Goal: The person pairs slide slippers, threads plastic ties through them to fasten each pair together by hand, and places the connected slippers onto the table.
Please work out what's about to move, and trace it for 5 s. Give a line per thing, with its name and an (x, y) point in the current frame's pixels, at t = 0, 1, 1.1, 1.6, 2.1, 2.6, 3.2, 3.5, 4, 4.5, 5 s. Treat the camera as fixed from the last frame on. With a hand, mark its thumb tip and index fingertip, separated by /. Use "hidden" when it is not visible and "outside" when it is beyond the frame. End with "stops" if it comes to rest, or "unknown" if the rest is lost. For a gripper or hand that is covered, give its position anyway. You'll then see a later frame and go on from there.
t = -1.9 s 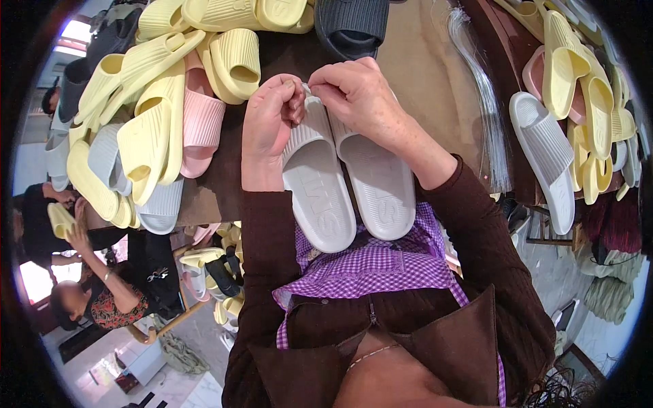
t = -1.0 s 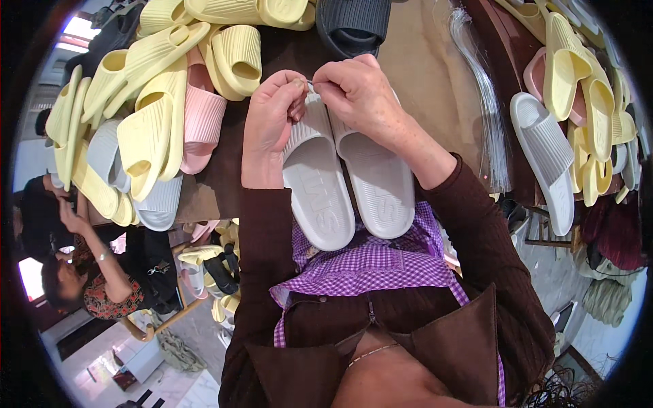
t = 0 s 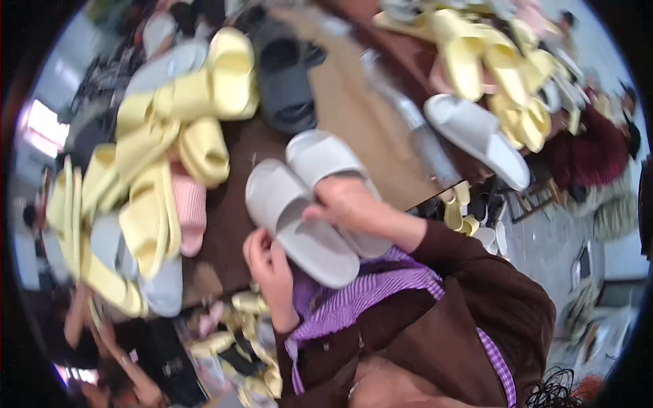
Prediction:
pair of light gray slide slippers: (318, 207) outside outside (497, 30) stops
pale yellow slide slipper: (146, 226) (146, 226) (146, 226) (146, 226) (146, 226) (145, 251) (197, 298) (245, 250) (220, 253) (280, 216) (287, 221)
pale yellow slide slipper: (158, 194) (158, 194) (158, 194) (158, 194) (158, 194) (148, 212) (207, 243) (278, 206) (331, 146) (324, 188) (323, 189)
left hand: (272, 244)/(263, 233) (245, 255)/(238, 250) (242, 260)/(236, 255) (254, 258)/(250, 254) (168, 270)/(177, 259) (146, 269)/(153, 254) (186, 346)/(189, 326) (222, 291)/(221, 276) (166, 293)/(164, 281) (232, 175)/(220, 162) (257, 208)/(244, 193)
right hand: (312, 214)/(325, 201) (487, 2)/outside (482, 13)/(473, 5) (496, 17)/(490, 6) outside (187, 163)/(182, 159) (271, 192)/(265, 195) (309, 167)/(300, 179) (385, 108)/(374, 110) (293, 124)/(290, 114) (376, 87)/(376, 84)

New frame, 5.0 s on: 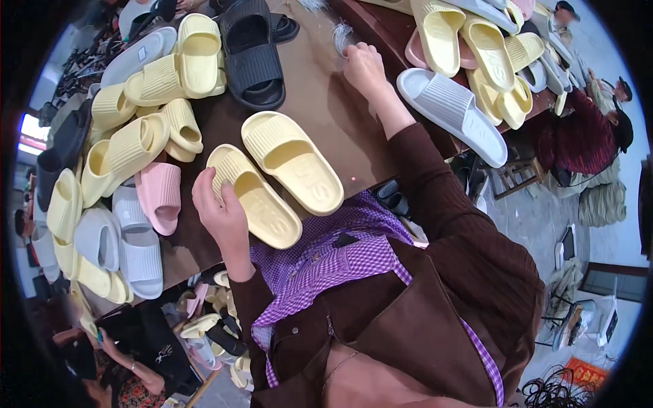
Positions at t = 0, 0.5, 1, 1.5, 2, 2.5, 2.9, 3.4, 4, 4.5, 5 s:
thin clear plastic tie: hidden hidden hidden hidden (280, 168) (205, 249) (238, 242) (289, 226) (297, 222) (281, 184) (270, 156)
left hand: (224, 185)/(212, 171) (230, 193)/(218, 179) (241, 184)/(233, 169) (260, 157)/(255, 145) (227, 194)/(229, 185) (217, 238)/(217, 225) (255, 243)/(262, 230) (292, 252)/(304, 251) (294, 242)/(303, 241) (267, 192)/(276, 190) (244, 176)/(254, 175)
right hand: (347, 59)/(347, 55) (352, 62)/(354, 60) (348, 53)/(351, 51) (315, 63)/(315, 58) (312, 134)/(309, 130) (348, 127)/(341, 117) (296, 205)/(285, 195) (329, 230)/(325, 224) (326, 217)/(323, 212) (297, 172)/(295, 166) (265, 110)/(275, 104)

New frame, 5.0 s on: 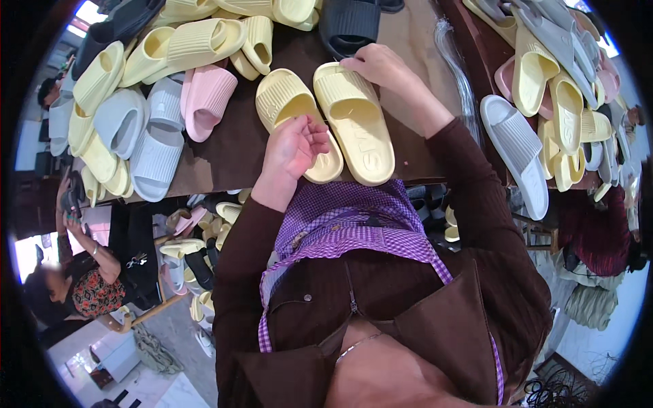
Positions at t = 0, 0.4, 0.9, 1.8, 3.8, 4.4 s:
thin clear plastic tie: (335, 107) (323, 73) (317, 72) (305, 72) (298, 83) (298, 83)
left hand: (302, 115)/(313, 118) (305, 109)/(314, 116) (315, 108)/(320, 110) (293, 81)/(294, 81) (288, 87)/(293, 92) (291, 85)/(292, 91)
right hand: (348, 63)/(358, 63) (325, 64)/(328, 59) (306, 55)/(303, 51) (319, 58)/(316, 55) unknown

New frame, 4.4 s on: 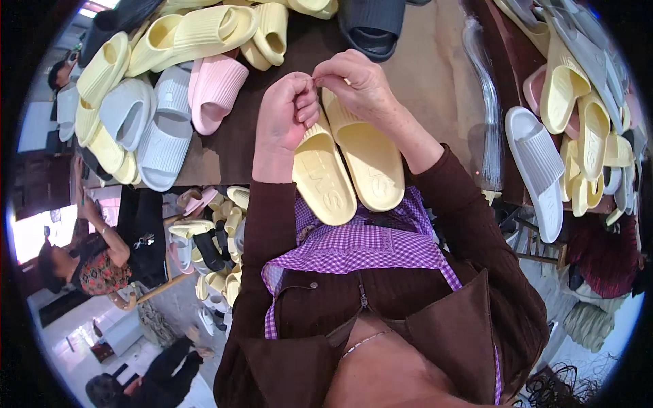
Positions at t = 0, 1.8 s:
pale yellow slide slipper: (321, 166) outside
left hand: (305, 81)/(307, 87) (266, 140)/(269, 132)
right hand: (324, 79)/(319, 74) (562, 0)/(566, 5)

